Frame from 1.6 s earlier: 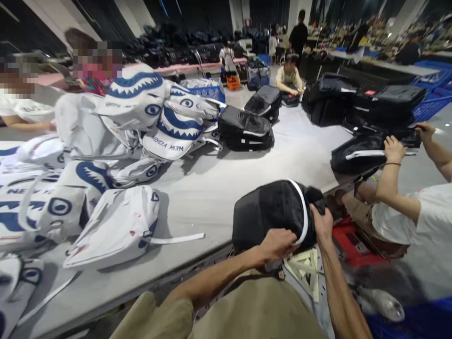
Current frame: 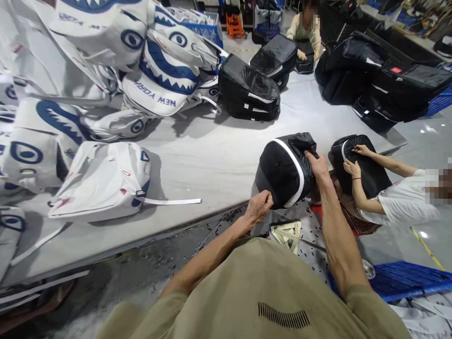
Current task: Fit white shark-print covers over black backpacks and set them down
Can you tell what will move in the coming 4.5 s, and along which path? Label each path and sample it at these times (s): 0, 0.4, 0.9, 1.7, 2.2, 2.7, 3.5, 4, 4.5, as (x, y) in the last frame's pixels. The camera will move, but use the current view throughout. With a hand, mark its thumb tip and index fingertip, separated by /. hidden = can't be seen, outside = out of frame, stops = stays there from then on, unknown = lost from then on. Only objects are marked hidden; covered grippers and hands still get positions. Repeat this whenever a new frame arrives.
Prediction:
white shark-print backpack with black lining: (285, 170) (282, 169) (281, 168) (272, 173) (265, 183) (278, 179) (332, 266) (356, 262) (332, 251)
left hand: (271, 197)/(273, 201) (290, 194)/(287, 195) (274, 190)/(270, 192) (245, 163)/(246, 160) (237, 194)/(244, 183) (262, 194)/(268, 198) (330, 264)/(345, 266) (374, 251)/(366, 251) (371, 253)/(357, 251)
right hand: (303, 151)/(305, 158) (299, 149)/(301, 157) (296, 148)/(298, 155) (292, 161)/(296, 168) (287, 147)/(294, 140) (286, 185)/(300, 170) (376, 318)/(366, 309) (401, 276)/(390, 294) (376, 258)/(362, 265)

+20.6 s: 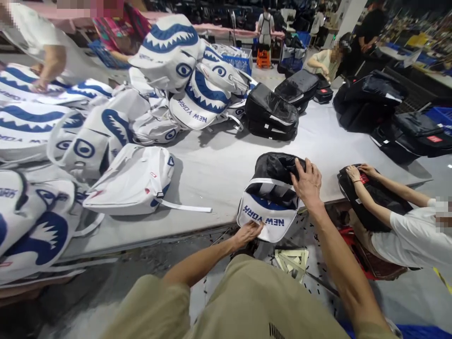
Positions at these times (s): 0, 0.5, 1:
white shark-print backpack with black lining: (270, 196) (267, 199) (282, 221)
left hand: (256, 227)/(264, 224) (266, 219)/(275, 203) (268, 242)/(274, 243)
right hand: (294, 174)/(297, 160) (277, 190)/(278, 169) (308, 234)/(310, 220)

